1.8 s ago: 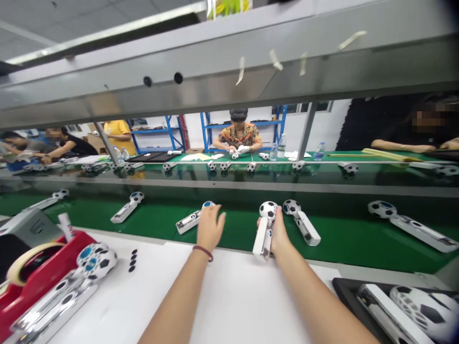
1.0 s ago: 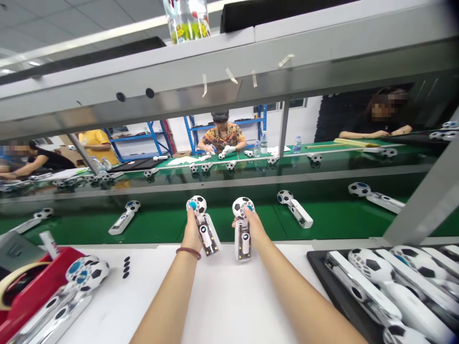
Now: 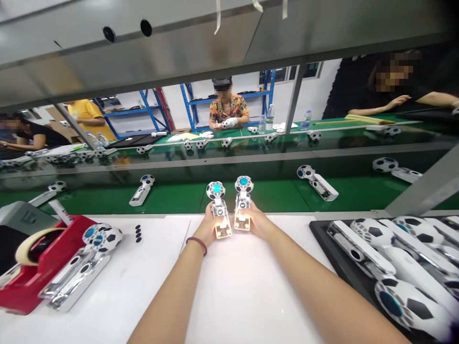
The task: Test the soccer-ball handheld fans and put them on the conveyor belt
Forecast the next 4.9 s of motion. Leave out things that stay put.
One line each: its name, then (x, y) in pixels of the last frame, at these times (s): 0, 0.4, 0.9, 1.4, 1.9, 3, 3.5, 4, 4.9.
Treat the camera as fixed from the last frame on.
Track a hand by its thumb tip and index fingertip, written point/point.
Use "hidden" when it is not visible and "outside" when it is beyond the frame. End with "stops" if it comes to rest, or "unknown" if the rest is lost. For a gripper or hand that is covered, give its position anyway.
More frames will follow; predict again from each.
soccer-ball handheld fan: (243, 203) (242, 203) (243, 204) (242, 203) (242, 204) (242, 191) (265, 179) (289, 166) (311, 168)
soccer-ball handheld fan: (219, 208) (219, 209) (220, 208) (220, 208) (220, 208) (211, 197) (215, 190) (220, 182) (213, 176)
left hand: (226, 218)/(218, 202) (227, 218)/(219, 201) (227, 218)/(219, 201) (228, 218)/(219, 202) (228, 220)/(219, 201) (220, 205)/(210, 190) unknown
right hand: (240, 211)/(241, 200) (238, 213)/(239, 200) (238, 213)/(239, 200) (240, 214)/(240, 200) (238, 217)/(239, 200) (238, 203)/(241, 188) unknown

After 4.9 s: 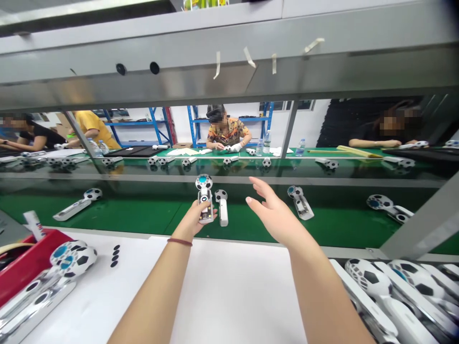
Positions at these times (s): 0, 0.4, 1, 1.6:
soccer-ball handheld fan: (205, 199) (230, 206) (240, 212) (241, 213)
left hand: (213, 200)/(209, 201) (229, 211)/(226, 190) (244, 230)/(235, 193) (245, 238)/(236, 196)
right hand: (249, 197)/(249, 178) (234, 211)/(244, 169) (242, 204)/(242, 168) (246, 210)/(237, 169)

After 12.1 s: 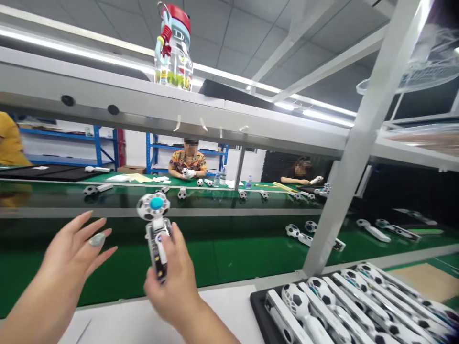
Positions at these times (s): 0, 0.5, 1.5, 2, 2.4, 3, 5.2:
soccer-ball handheld fan: (158, 234) (106, 288) (105, 291) (103, 292) (106, 291) (104, 294) (235, 222)
right hand: (155, 277)/(160, 237) (113, 319)/(137, 254) (102, 316)/(136, 254) (103, 316)/(132, 254) (111, 316)/(137, 255) (109, 331)/(135, 256) (216, 230)/(222, 216)

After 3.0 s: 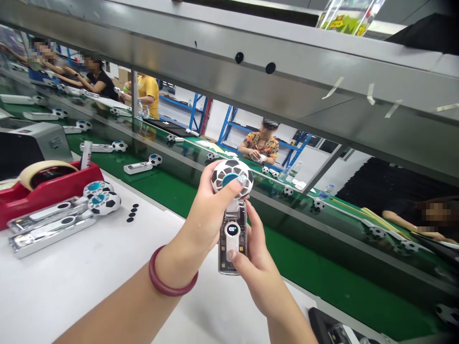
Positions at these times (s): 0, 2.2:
soccer-ball handheld fan: (232, 218) (332, 225)
left hand: (242, 178)/(227, 164) (263, 232)/(260, 220)
right hand: (231, 245)/(244, 203) (304, 221)/(310, 210)

